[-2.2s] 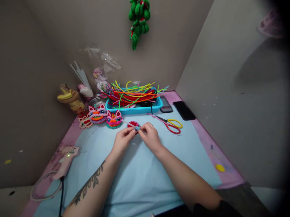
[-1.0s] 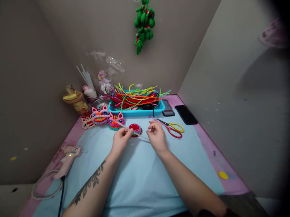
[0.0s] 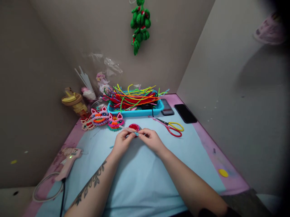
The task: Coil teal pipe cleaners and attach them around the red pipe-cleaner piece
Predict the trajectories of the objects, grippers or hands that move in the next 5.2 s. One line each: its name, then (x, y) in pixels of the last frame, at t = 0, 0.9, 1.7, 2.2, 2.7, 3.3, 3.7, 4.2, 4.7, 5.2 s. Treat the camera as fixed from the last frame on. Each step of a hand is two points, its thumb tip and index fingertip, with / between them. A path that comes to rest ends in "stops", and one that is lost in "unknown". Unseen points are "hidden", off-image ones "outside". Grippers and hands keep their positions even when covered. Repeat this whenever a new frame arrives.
right hand: (139, 135)/(137, 136) (138, 135)/(136, 137) (139, 134)/(139, 135) (142, 133)/(140, 134) (143, 134)/(142, 136) (140, 133)/(137, 132) (140, 134)/(139, 137) (143, 131)/(142, 133) (142, 132)/(142, 134) (142, 133)/(143, 135)

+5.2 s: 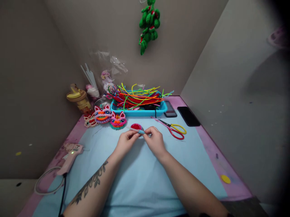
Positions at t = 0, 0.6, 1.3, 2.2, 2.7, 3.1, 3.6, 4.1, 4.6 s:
right hand: (145, 133)/(145, 135) (141, 136)/(140, 130) (144, 131)/(143, 135) (143, 133)/(145, 135) (145, 135)/(144, 137) (145, 135)/(142, 137) (141, 134)/(140, 136) (145, 130)/(145, 134) (145, 131)/(144, 132)

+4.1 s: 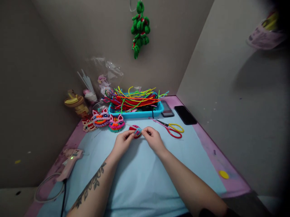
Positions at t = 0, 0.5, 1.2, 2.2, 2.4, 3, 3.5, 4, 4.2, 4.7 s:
left hand: (135, 134)/(138, 132) (136, 134)/(138, 134) (137, 134)/(138, 135) (134, 133)/(131, 128) (136, 133)/(135, 130) (136, 134)/(135, 129) (134, 134)/(135, 134) (136, 134)/(137, 135) (137, 133)/(137, 137) (135, 133)/(135, 136)
right hand: (143, 131)/(143, 134) (143, 132)/(142, 133) (143, 135)/(145, 137) (141, 135)/(139, 135) (140, 136)/(139, 137) (140, 135)/(138, 135) (141, 134)/(138, 135) (142, 133)/(142, 134) (143, 135)/(142, 135) (140, 136)/(138, 130)

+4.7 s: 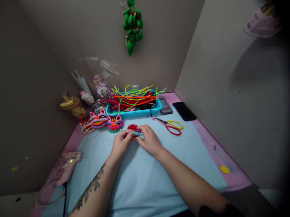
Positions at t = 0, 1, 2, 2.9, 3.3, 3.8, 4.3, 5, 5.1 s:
right hand: (139, 136)/(137, 130) (142, 131)/(141, 133) (139, 135)/(138, 137) (142, 131)/(141, 135) (142, 131)/(141, 133) (143, 134)/(143, 136) (141, 136)/(141, 138) (138, 134)/(137, 138) (138, 134)/(137, 138)

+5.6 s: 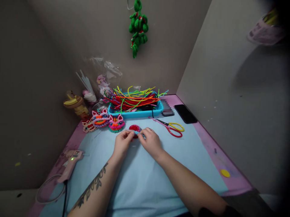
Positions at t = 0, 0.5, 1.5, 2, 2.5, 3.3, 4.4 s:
left hand: (134, 132)/(134, 135) (134, 132)/(133, 134) (131, 132)/(130, 133) (134, 133)/(133, 127) (135, 134)/(134, 133) (137, 136)/(137, 133) (136, 134)/(134, 129)

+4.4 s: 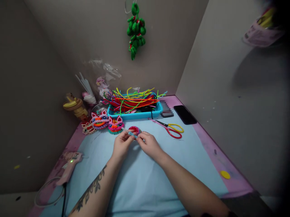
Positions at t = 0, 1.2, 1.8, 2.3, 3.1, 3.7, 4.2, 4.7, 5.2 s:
translucent white stick: (130, 133) (139, 121) (139, 121) (140, 122) (139, 122) (143, 117) (156, 115) stops
light blue pipe cleaner: (133, 135) (142, 125) (142, 124) (142, 125) (142, 126) (145, 121) (156, 119) stops
teal pipe cleaner: hidden hidden hidden (94, 100) (109, 75) (149, 119) (146, 118) stops
bunch of multicolored pipe cleaners: (133, 102) (133, 102) (133, 102) (133, 102) (133, 102) (133, 102) (128, 100) (136, 100) (135, 96)
left hand: (135, 136)/(133, 131) (124, 105)/(122, 105) (104, 104)/(102, 106) (80, 104)/(79, 105) (102, 93)/(102, 96) (137, 110)/(138, 110) (151, 94)/(152, 95) (147, 84)/(146, 84) (139, 68)/(138, 67)
right hand: (137, 138)/(137, 142) (146, 129)/(145, 132) (145, 129)/(145, 132) (145, 130)/(145, 132) (145, 129)/(145, 132) (149, 127)/(148, 130) (156, 123)/(153, 125) stops

